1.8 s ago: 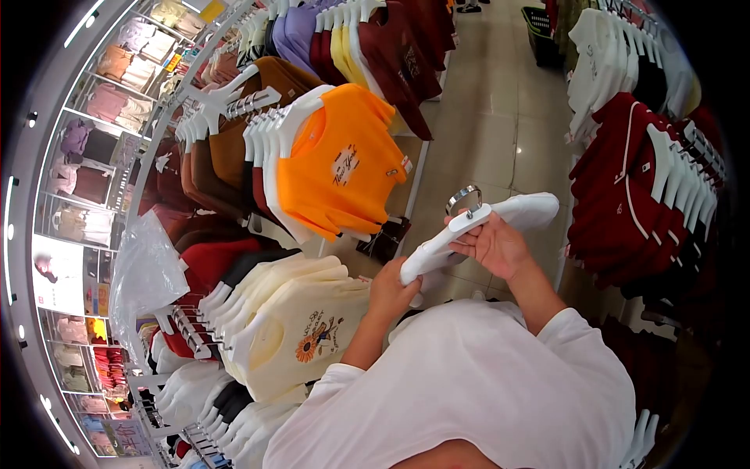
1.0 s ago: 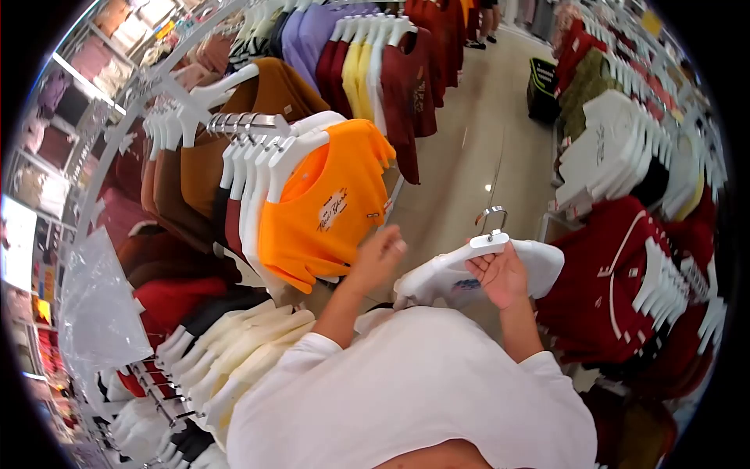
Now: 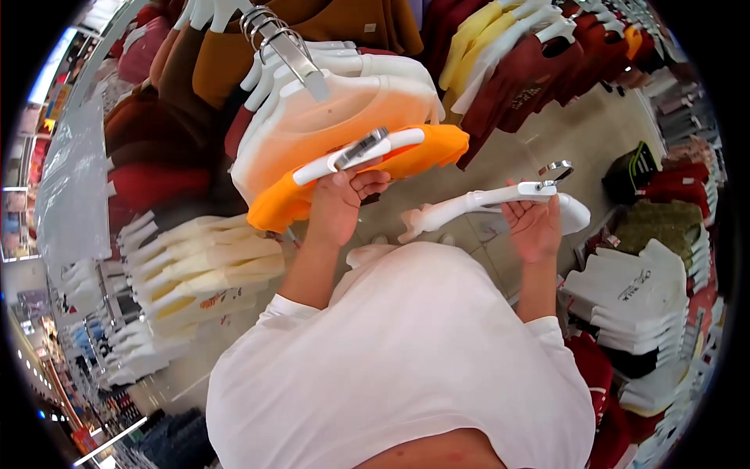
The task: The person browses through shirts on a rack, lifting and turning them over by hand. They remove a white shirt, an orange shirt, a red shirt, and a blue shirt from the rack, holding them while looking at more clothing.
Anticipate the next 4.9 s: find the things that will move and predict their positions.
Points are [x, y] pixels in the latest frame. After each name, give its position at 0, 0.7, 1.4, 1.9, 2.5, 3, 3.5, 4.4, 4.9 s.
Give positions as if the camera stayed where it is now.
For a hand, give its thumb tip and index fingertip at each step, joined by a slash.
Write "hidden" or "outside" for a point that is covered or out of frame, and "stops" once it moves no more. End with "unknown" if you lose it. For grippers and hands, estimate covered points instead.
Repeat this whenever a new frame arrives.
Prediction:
white T-shirt with blue and pink print: [486, 206] [518, 195] [526, 200] [518, 190] [508, 186] [500, 190] [505, 188] [491, 210] [505, 210]
orange printed T-shirt: [357, 170] [400, 239] [399, 207] [372, 168] [352, 157] [348, 165] [360, 153] [350, 148] [360, 143]
left hand: [335, 168]/[361, 147] [415, 240]/[413, 217] [383, 192]/[399, 176] [330, 129]/[352, 114] [309, 119]/[334, 105] [306, 124]/[336, 114] [311, 117]/[338, 107] [374, 144]/[357, 116] [373, 144]/[351, 115]
right hand: [556, 194]/[524, 180] [566, 161]/[537, 158] [579, 168]/[553, 160] [570, 156]/[544, 150] [561, 157]/[535, 150] [553, 155]/[524, 151] [554, 162]/[527, 157] [545, 191]/[518, 185] [553, 195]/[529, 189]

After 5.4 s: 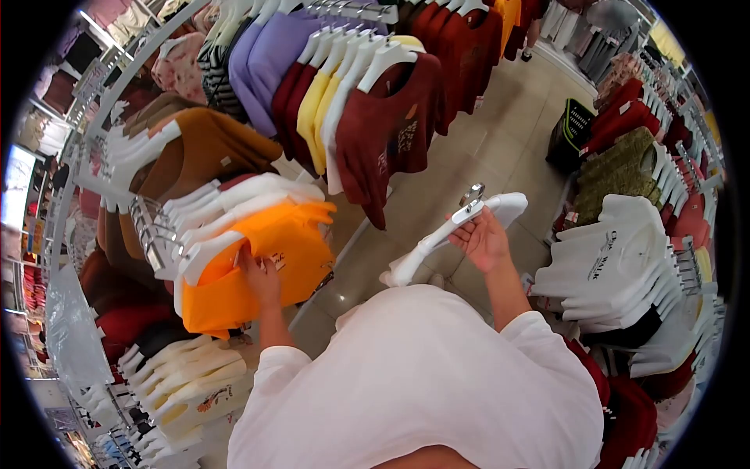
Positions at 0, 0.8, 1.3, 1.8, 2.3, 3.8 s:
white T-shirt with blue and pink print: [448, 237] [498, 222] [488, 187] [464, 136] [479, 127] [460, 105]
maroon printed T-shirt: [389, 131] [389, 131] [389, 131] [389, 131] [389, 131] [403, 245]
left hand: [266, 259]/[246, 245] [308, 232]/[275, 227] [286, 231]/[268, 228] [303, 225]/[276, 230] [401, 119]/[390, 118] [407, 224]/[384, 208]
right hand: [486, 206]/[462, 203] [538, 195]/[521, 191] [522, 148]/[505, 149] [487, 98]/[471, 105] [502, 84]/[487, 92] [467, 44]/[450, 57]

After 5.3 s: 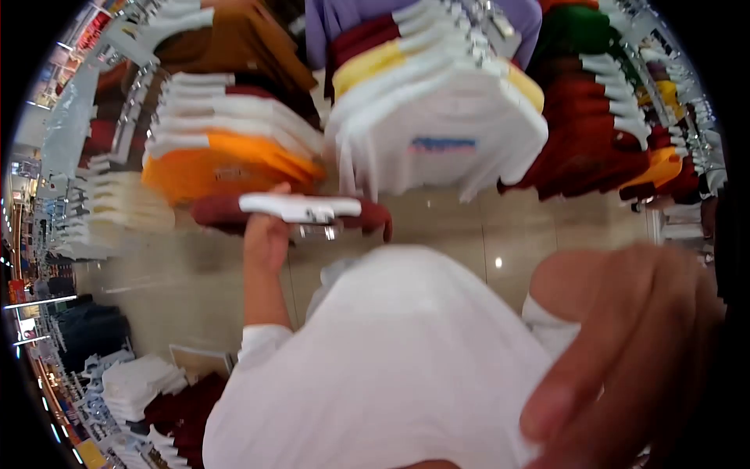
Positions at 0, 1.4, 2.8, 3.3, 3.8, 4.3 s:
right hand: [592, 452]/[505, 468] outside outside outside outside outside

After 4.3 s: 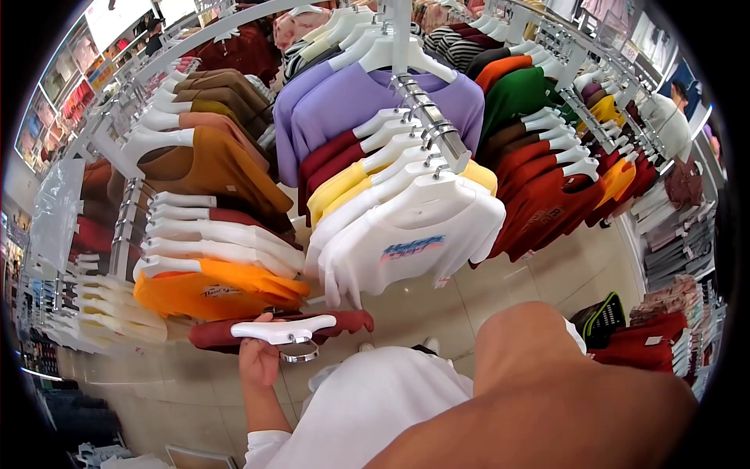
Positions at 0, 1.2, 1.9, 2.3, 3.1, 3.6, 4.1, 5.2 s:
maroon printed T-shirt: [284, 331] [274, 333] [426, 337] [515, 339] [561, 327] [591, 270] [604, 254] [642, 252]
left hand: [262, 341]/[268, 316] [284, 333]/[293, 313] [425, 335]/[437, 313] [520, 337]/[525, 319] [569, 330]/[573, 320] [600, 272]/[598, 268] [607, 261]/[606, 259] [651, 270]/[648, 272]

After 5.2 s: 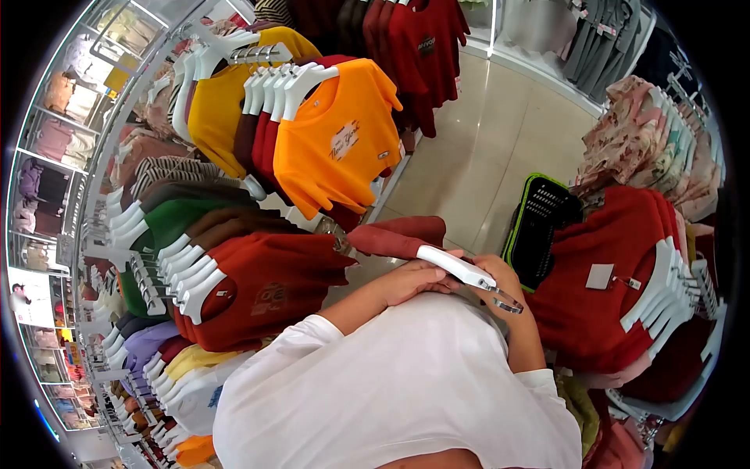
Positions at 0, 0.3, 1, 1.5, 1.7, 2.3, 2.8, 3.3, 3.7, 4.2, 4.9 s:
maroon printed T-shirt: [410, 243] [432, 203] [484, 105] [476, 49] [476, 38] [478, 13] [483, 0] outside [427, 8] [428, 16] [428, 16]
red T-shirt with dark print: [424, 49] [424, 49] [424, 49] [424, 49] [425, 43] [420, 50] [426, 73] [427, 100] [437, 106] [444, 94] [446, 86]
left hand: [445, 271]/[459, 255] [470, 212]/[483, 211] [428, 51]/[439, 54] [417, 6]/[416, 8] outside outside [436, 14]/[424, 11] [448, 31]/[435, 30] [454, 35]/[439, 37] [460, 35]/[450, 36] [467, 31]/[454, 34]
right hand: [471, 286]/[476, 271] [492, 230]/[498, 222] [507, 86]/[512, 84] [493, 27]/[494, 24] [493, 17]/[495, 16] outside outside outside outside outside outside

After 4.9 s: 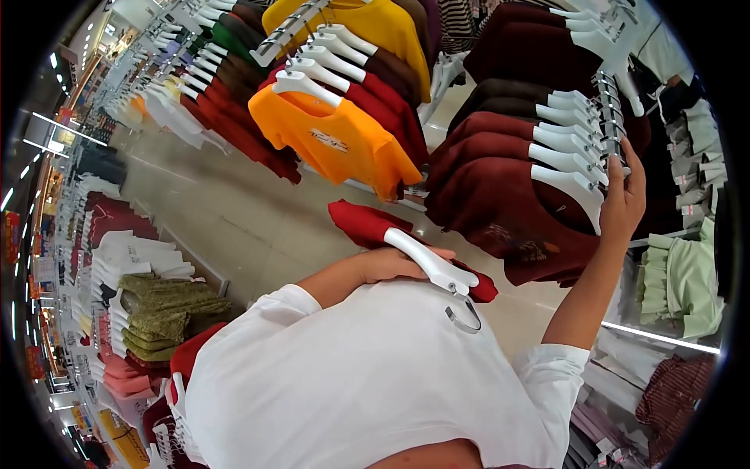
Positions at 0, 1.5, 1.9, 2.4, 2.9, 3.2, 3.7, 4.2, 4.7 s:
red T-shirt with dark print: [404, 246] [253, 250] [243, 259] [264, 230] [291, 160] [314, 136] [330, 135] stops
orange printed T-shirt: [330, 141] [330, 141] [318, 138] [377, 177] [476, 268] [457, 267] [393, 230] [345, 244] [302, 245]
left hand: [430, 278]/[450, 258] [231, 272]/[245, 256] [229, 267]/[239, 249] [241, 223]/[256, 203] [242, 101]/[275, 95] [263, 75]/[290, 72] [321, 236]/[317, 239] [321, 318]/[321, 322] [295, 302]/[296, 306]
right hand: [615, 158]/[621, 140] [320, 97]/[335, 80] [304, 96]/[311, 95] [390, 157]/[394, 146] [485, 260]/[494, 262] [471, 264]/[477, 263] [397, 238]/[406, 231] [340, 242]/[354, 231] [286, 238]/[301, 228]

